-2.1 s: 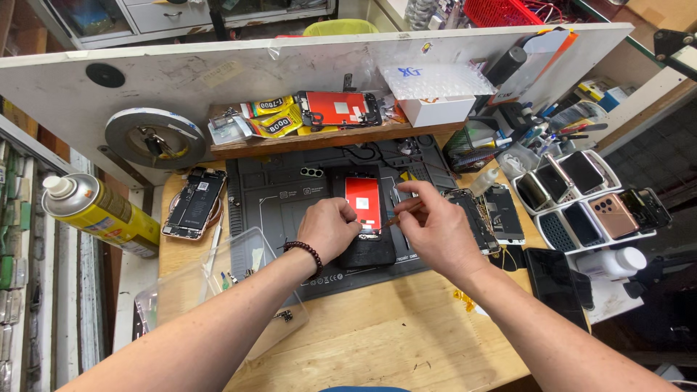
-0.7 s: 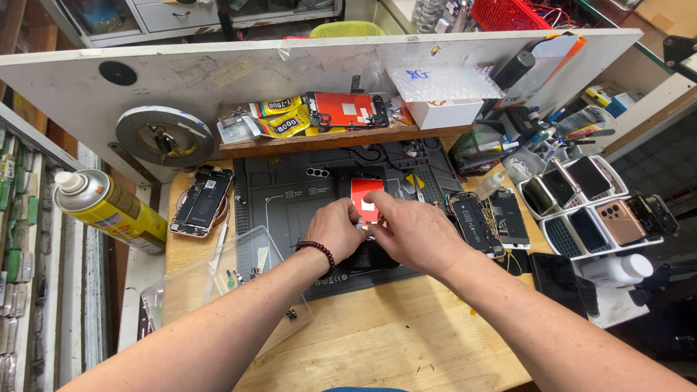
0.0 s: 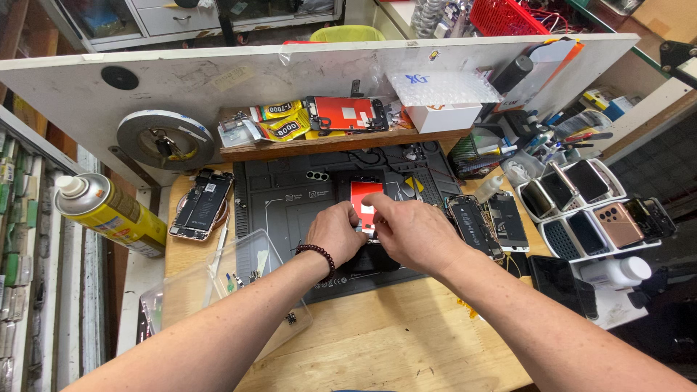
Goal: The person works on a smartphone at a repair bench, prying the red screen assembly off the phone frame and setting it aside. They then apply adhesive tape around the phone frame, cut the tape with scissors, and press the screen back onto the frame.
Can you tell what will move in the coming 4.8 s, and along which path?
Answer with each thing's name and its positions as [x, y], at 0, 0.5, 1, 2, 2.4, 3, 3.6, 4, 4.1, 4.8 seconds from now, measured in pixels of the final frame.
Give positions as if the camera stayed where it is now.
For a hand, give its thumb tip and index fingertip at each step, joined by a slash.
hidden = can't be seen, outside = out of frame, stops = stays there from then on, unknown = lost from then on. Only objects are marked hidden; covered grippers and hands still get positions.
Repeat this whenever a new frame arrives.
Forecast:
red phone screen assembly: [367, 206] [369, 211] [374, 215] [374, 216] [365, 191] [367, 193] [374, 210] stops
small gold screwdriver: hidden [432, 189] [402, 204] [405, 199] [403, 201] [403, 205] [411, 178] [396, 177] [396, 176] [403, 175]
left hand: [366, 237]/[355, 227] [346, 200]/[340, 194] [364, 190]/[361, 195] [359, 206]/[366, 199] [348, 186]/[355, 176] [357, 191]/[366, 184] [364, 194]/[374, 185] [366, 196]/[374, 191] [366, 195]/[374, 189] [371, 200]/[381, 193]
right hand: [380, 223]/[371, 200] [421, 199]/[428, 167] [384, 208]/[389, 213] [387, 207]/[389, 212] [393, 218]/[393, 212] [392, 220]/[396, 215] [392, 180]/[394, 158] [386, 185]/[389, 153] stops

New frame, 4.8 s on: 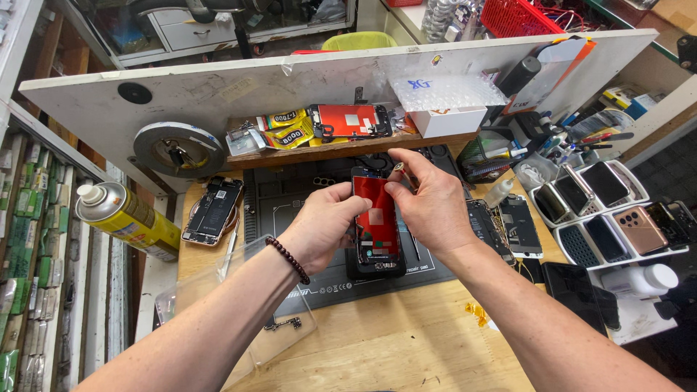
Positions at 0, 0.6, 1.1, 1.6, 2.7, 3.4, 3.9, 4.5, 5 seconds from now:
red phone screen assembly: [376, 217] [375, 215] [339, 222] [355, 223] [372, 201] [367, 225] stops
small gold screwdriver: [402, 175] [418, 176] [411, 223] hidden hidden [452, 238] stops
black tweezers: hidden [406, 222] [406, 222] [402, 217] [409, 208] [391, 227] [396, 214] [383, 234] [369, 235]
left hand: [370, 202]/[381, 195] [365, 202]/[376, 192] [338, 211]/[337, 204] [354, 207]/[358, 198] [354, 197]/[367, 197] [357, 218]/[358, 224] [354, 250]/[355, 237] [353, 249]/[350, 240] [351, 255]/[352, 233]
right hand: [389, 185]/[391, 151] [404, 177]/[411, 158] [406, 235]/[413, 231] [408, 228]/[412, 224] [390, 198]/[387, 198] [378, 223]/[375, 225] [392, 221]/[389, 230] [369, 248]/[370, 236] [361, 250]/[357, 242]

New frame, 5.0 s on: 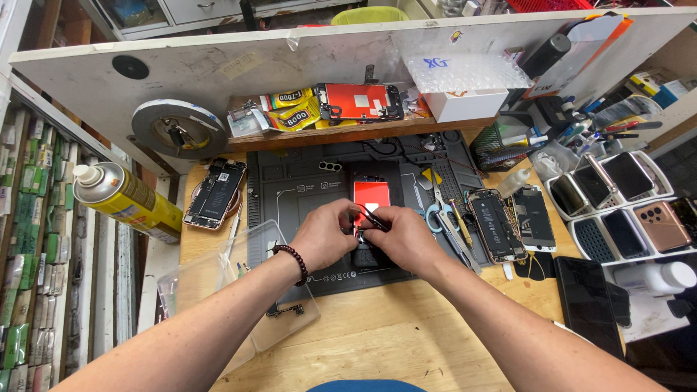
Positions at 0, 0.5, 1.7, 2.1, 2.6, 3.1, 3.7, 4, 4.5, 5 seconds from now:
red phone screen assembly: [371, 208] [370, 210] [370, 212] [370, 212] [371, 213] [370, 213] [367, 207] [372, 200] [373, 192] [374, 192]
black tweezers: [372, 220] [373, 216] [381, 227] [378, 229] [379, 230] [392, 212] [365, 217] [365, 203] [366, 196] [370, 194]
left hand: [354, 240]/[357, 216] [356, 244]/[355, 240] [365, 238]/[359, 230] [365, 240]/[358, 234] [366, 241]/[360, 223] [364, 239]/[360, 234] [365, 250]/[355, 240] [365, 233]/[355, 224] [367, 223]/[358, 212] [366, 223]/[358, 206]
right hand: [366, 234]/[361, 226] [372, 226]/[368, 215] [391, 232]/[392, 225] [387, 232]/[388, 229] [389, 233]/[387, 235] [386, 221]/[385, 206] [364, 228]/[358, 218] [368, 215]/[361, 202] [368, 207]/[362, 189] [366, 206]/[361, 191]

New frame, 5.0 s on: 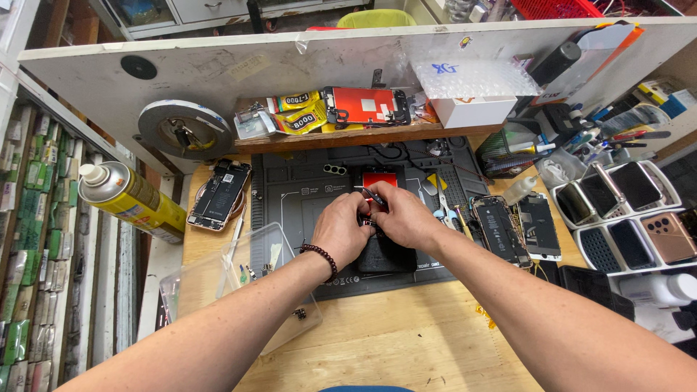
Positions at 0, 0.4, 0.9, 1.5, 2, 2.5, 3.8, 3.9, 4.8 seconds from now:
black tweezers: [376, 199] [381, 200] [392, 212] [392, 215] [385, 212] [411, 213] [410, 221] [418, 212] [396, 210]
left hand: [371, 229]/[364, 211] [371, 230]/[367, 217] [372, 230]/[365, 222] [372, 230]/[369, 222] [372, 230]/[367, 222] [372, 230]/[367, 219] [373, 231]/[377, 222] [373, 232]/[376, 222] [374, 232]/[372, 218]
right hand: [372, 212]/[367, 196] [372, 216]/[366, 201] [391, 220]/[384, 202] [388, 223]/[387, 211] [383, 220]/[390, 215] [403, 218]/[403, 203] [401, 229]/[402, 225] [405, 235]/[410, 222] [387, 218]/[393, 215]

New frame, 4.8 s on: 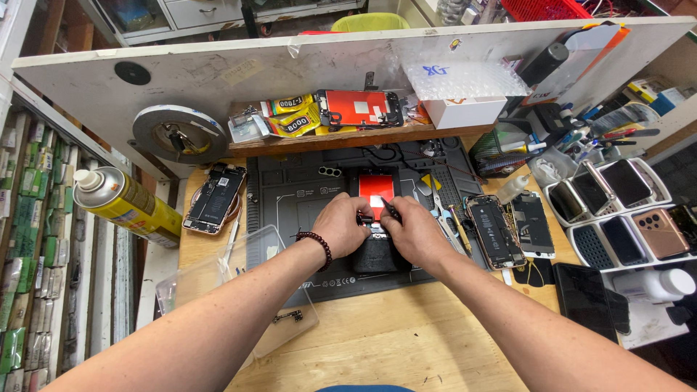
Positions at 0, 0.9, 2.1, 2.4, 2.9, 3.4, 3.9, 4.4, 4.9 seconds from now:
black tweezers: [391, 210] [382, 214] [415, 215] [417, 234] [419, 235] [418, 237] [413, 233] [412, 230] [461, 263]
right hand: [382, 218]/[388, 216] [380, 223]/[386, 220] [416, 221]/[413, 217] [410, 242]/[407, 232] [411, 244]/[408, 233] [409, 244]/[405, 235] [404, 238]/[405, 228] [403, 236]/[403, 229] [402, 194]/[400, 185]

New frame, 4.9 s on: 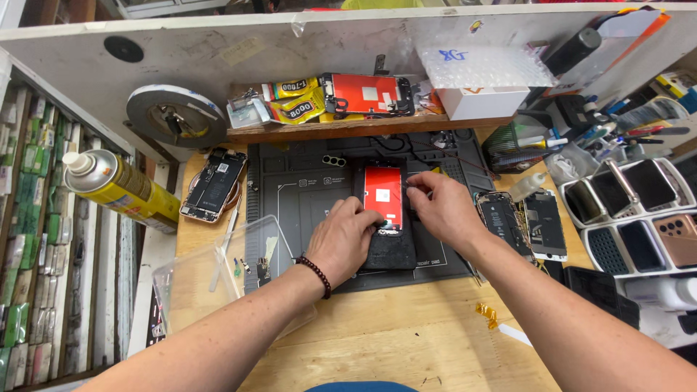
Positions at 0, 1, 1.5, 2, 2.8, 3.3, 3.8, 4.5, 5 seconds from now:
right hand: [409, 189]/[408, 180] [385, 220]/[379, 215] [385, 224]/[383, 219] [385, 226]/[387, 221] [386, 226]/[387, 219] [385, 220]/[383, 215] [389, 228]/[381, 215] [388, 214]/[386, 207] [397, 201]/[396, 197]

